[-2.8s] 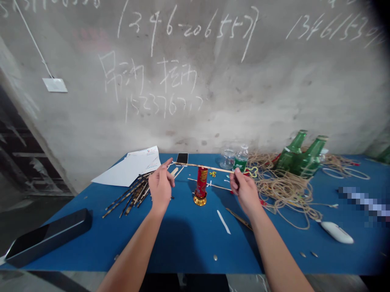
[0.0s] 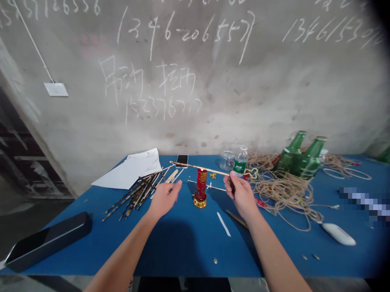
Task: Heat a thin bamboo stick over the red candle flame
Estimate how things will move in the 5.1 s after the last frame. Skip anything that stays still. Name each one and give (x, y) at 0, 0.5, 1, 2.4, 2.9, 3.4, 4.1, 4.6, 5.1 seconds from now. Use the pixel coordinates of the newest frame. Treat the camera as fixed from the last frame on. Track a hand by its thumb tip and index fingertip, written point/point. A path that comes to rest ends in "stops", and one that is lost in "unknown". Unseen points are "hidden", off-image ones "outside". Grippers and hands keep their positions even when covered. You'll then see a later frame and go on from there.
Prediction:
left hand: (182, 181)/(175, 202) (196, 202)/(186, 217) (197, 203)/(187, 218) stops
right hand: (231, 171)/(223, 182) (229, 172)/(221, 182) (229, 172)/(222, 183) (228, 173)/(219, 183) (227, 173)/(219, 184) (225, 174)/(218, 183) (225, 174)/(217, 183) (222, 175)/(215, 184) (221, 176)/(214, 184)

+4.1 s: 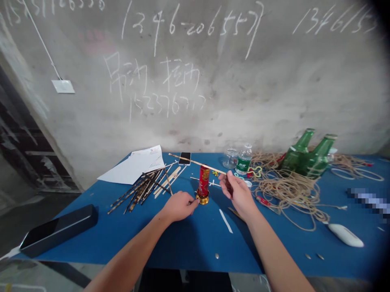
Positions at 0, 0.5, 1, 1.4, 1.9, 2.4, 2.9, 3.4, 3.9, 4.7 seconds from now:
right hand: (228, 171)/(220, 180) (225, 172)/(218, 180) (224, 173)/(217, 181) (223, 172)/(214, 181) (224, 172)/(217, 182) (223, 173)/(216, 182) (224, 173)/(216, 182) (223, 173)/(215, 182) (223, 173)/(215, 181) (223, 172)/(212, 178)

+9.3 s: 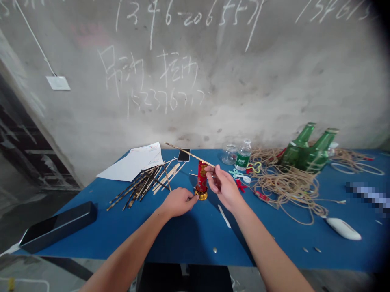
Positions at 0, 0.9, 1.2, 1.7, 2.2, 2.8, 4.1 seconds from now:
thin bamboo stick with scorch marks: (193, 156) (215, 159) (217, 161) (210, 161) (217, 160) (214, 159) (209, 153)
left hand: (199, 196)/(190, 211) (170, 166)/(174, 172) (174, 151)/(177, 155) (173, 158)/(179, 162) (173, 159)/(177, 161) (174, 154)/(175, 154) (165, 155)/(168, 155)
right hand: (216, 165)/(206, 172) (246, 163)/(247, 176) (250, 162)/(251, 176) (239, 150)/(242, 164) (245, 159)/(247, 171) (243, 157)/(245, 169) (228, 166)/(225, 167)

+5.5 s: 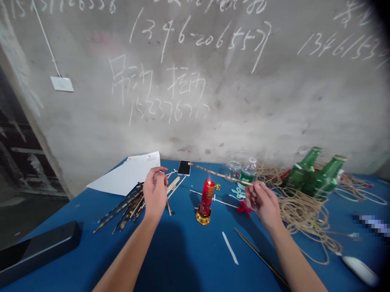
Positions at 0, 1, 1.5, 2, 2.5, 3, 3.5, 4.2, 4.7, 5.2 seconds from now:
thin bamboo stick with scorch marks: (224, 176) (243, 184) (245, 186) (245, 187) (246, 187) (248, 193) (245, 184) stops
right hand: (253, 183)/(251, 192) (273, 188)/(278, 198) (278, 186)/(282, 198) (278, 186)/(280, 196) (278, 188)/(279, 196) (281, 181)/(280, 193) (274, 179)/(279, 196) stops

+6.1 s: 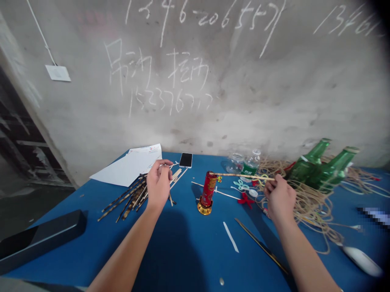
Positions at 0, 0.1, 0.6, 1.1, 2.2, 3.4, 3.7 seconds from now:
thin bamboo stick with scorch marks: (245, 176) (245, 176) (244, 176) (239, 175) (231, 174) (226, 173) (225, 166)
left hand: (168, 166)/(173, 165) (168, 166)/(172, 165) (168, 167)/(172, 165) (169, 167)/(173, 165) (173, 166)/(176, 166) (176, 166)/(178, 166) (182, 166)/(178, 163)
right hand: (275, 170)/(278, 187) (275, 170)/(278, 187) (274, 170)/(277, 188) (272, 170)/(273, 188) (265, 171)/(264, 188) (259, 172)/(259, 188) (256, 173)/(256, 188)

